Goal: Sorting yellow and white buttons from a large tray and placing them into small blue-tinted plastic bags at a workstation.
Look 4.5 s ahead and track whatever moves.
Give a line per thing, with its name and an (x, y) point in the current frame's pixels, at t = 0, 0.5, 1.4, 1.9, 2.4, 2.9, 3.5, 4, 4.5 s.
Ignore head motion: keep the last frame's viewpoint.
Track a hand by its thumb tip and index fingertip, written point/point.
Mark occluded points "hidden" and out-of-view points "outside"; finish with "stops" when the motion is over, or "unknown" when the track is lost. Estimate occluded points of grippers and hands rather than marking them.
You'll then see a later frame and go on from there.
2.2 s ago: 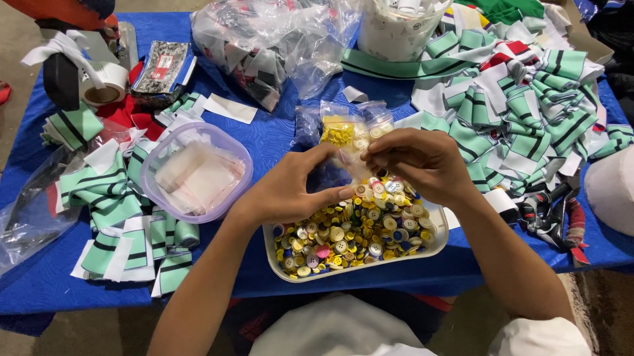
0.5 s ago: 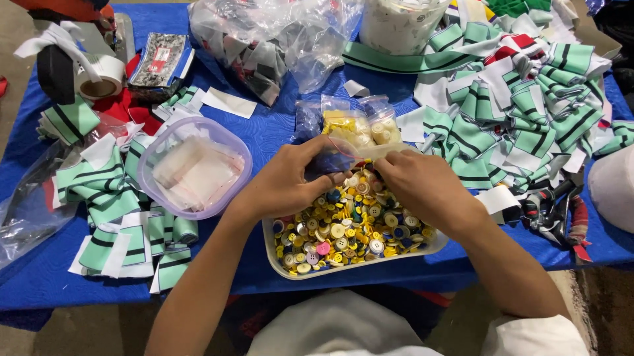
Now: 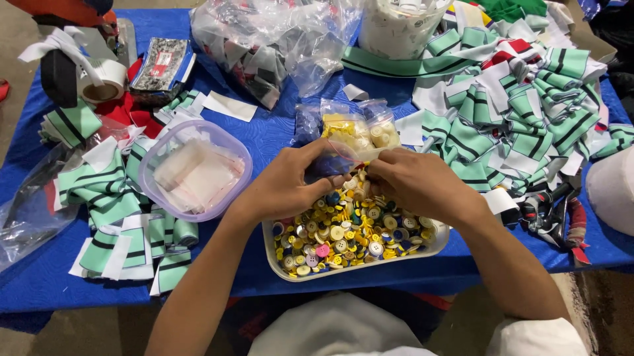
small clear zip bag with blue buttons: (332, 162) (332, 162) (332, 162) (332, 163) (333, 166) (331, 171) (329, 180) (336, 186) (337, 189)
left hand: (348, 177)/(352, 159) (345, 178)/(352, 160) (345, 178)/(352, 162) (347, 179)/(349, 166) (346, 183)/(352, 160) (350, 186)/(351, 167) (349, 199)/(358, 178) (345, 193)/(356, 169) (350, 192)/(358, 166)
right hand: (379, 183)/(375, 175) (388, 172)/(368, 167) (381, 177)/(375, 168) (384, 174)/(375, 172) (383, 180)/(378, 176) (366, 191)/(351, 182) (358, 192)/(353, 184) (361, 185)/(355, 178) (365, 175)/(356, 169)

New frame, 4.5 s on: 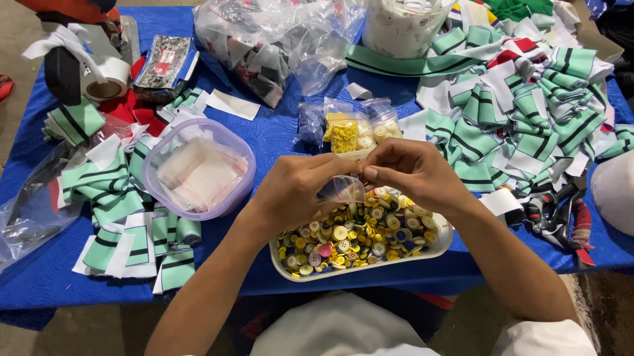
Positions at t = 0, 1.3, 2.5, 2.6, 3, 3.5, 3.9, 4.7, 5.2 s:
left hand: (353, 192)/(362, 166) (346, 187)/(354, 173) (342, 181)/(355, 168) (343, 183)/(357, 170) (339, 182)/(355, 170) (331, 181)/(354, 170) (326, 176)/(352, 170) (333, 186)/(356, 170) (340, 181)/(355, 177)
right hand: (368, 175)/(360, 168) (367, 177)/(354, 174) (368, 176)/(355, 172) (368, 175)/(355, 171) (365, 176)/(356, 174) (365, 175)/(353, 174) (363, 177)/(354, 170) (362, 176)/(351, 171) (366, 181)/(363, 182)

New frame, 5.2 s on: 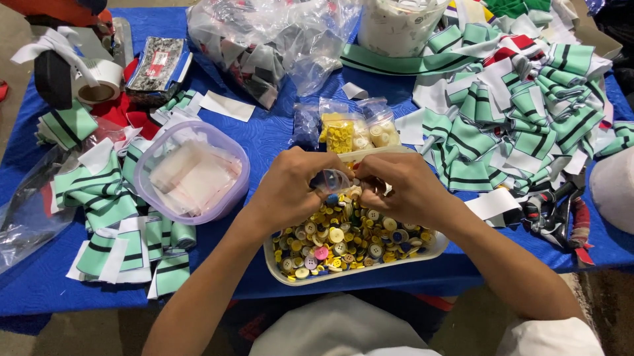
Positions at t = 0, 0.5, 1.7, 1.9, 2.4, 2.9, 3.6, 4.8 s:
small clear zip bag with blue buttons: (332, 181) (331, 181) (349, 199) (348, 194) (340, 188) (332, 178) (332, 176) (327, 175)
left hand: (336, 183)/(351, 179) (337, 187)/(356, 174) (341, 198)/(351, 185) (340, 195)/(353, 178) (351, 192)/(347, 176) (344, 182)/(344, 173) (357, 189)/(341, 186) (360, 189)/(342, 181)
right hand: (362, 182)/(359, 183) (364, 182)/(362, 184) (360, 179)/(354, 183) (359, 175)/(350, 178) (358, 178)/(349, 174) (358, 175)/(348, 167) (361, 179)/(354, 177) (357, 185)/(351, 186)

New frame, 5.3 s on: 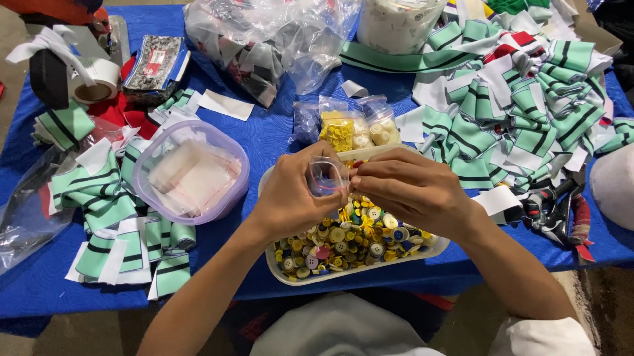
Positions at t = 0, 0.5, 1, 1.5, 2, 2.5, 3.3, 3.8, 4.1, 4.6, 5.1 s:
small clear zip bag with blue buttons: (326, 176) (333, 182) (338, 189) (334, 188) (335, 188) (334, 191) (343, 196) (339, 196) (336, 195) (332, 182) (325, 175)
left hand: (355, 191)/(340, 182) (355, 196)/(340, 185) (355, 190)/(364, 171) (355, 192)/(358, 177) (357, 197)/(351, 181) (360, 199)/(346, 186) (359, 198)/(345, 184) (359, 201)/(346, 185) (357, 199)/(343, 188) (356, 189)/(346, 181) (353, 173)/(342, 177)
right hand: (357, 187)/(348, 187) (357, 189)/(358, 194) (372, 180)/(364, 174) (368, 182)/(358, 175) (364, 188)/(353, 177) (359, 189)/(354, 187) (360, 192)/(356, 181) (357, 196)/(356, 189) (356, 194)/(357, 189) (368, 184)/(365, 180) (374, 172)/(366, 165)

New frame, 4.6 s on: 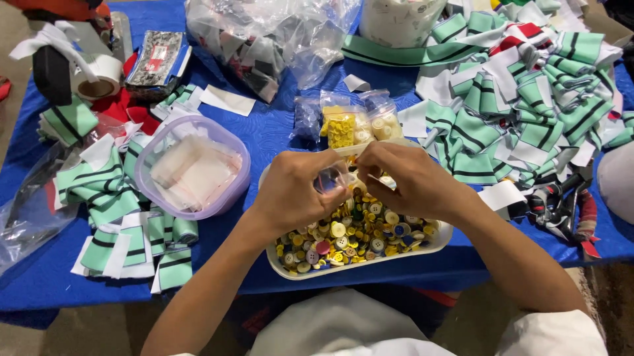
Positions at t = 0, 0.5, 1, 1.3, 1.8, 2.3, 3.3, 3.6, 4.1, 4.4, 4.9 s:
small clear zip bag with blue buttons: (331, 178) (323, 171) (319, 156) (322, 148) (323, 152) (324, 156) (327, 158) (327, 162) (342, 181) (345, 169) (320, 147)
left hand: (355, 185)/(344, 177) (351, 169)/(341, 173) (342, 172)/(331, 141) (347, 167)/(331, 109) (347, 174)/(341, 134) (350, 172)/(346, 138) (346, 175)/(349, 140) (351, 173)/(345, 137) (362, 205)/(360, 180) (357, 197)/(360, 161) (349, 160)/(345, 139)
right hand: (367, 180)/(364, 175) (374, 168)/(365, 160) (396, 166)/(382, 163) (393, 204)/(378, 190) (392, 199)/(384, 189) (387, 219)/(377, 214) (381, 202)/(363, 211) (375, 200)/(358, 201) (366, 180)/(358, 173) (397, 142)/(388, 133) (368, 220)/(356, 206)

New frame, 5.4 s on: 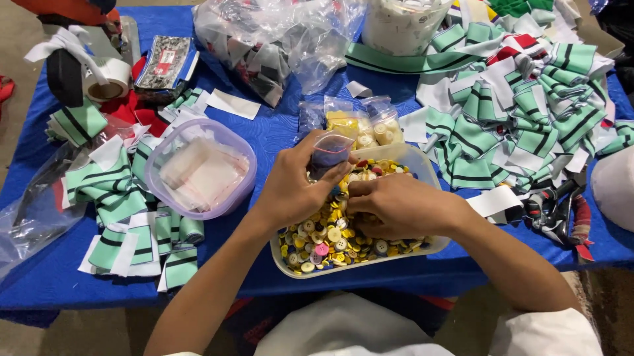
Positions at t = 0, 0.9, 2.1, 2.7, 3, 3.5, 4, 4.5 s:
small clear zip bag with blue buttons: (330, 153) (332, 151) (345, 177) (336, 165) (332, 161) (337, 166) (340, 176) (338, 169)
left hand: (352, 165)/(351, 145) (351, 166)/(348, 128) (364, 194)/(361, 176) (360, 176)/(351, 169) (357, 165)/(357, 152) (358, 179)/(356, 154) (362, 189)/(355, 173) (358, 185)/(359, 154)
right hand: (363, 223)/(351, 216) (363, 200)/(356, 192) (387, 161)/(379, 150) (364, 216)/(396, 225) (365, 228)/(359, 228) (369, 221)/(362, 227) (382, 175)/(373, 176) (393, 177)/(385, 164)

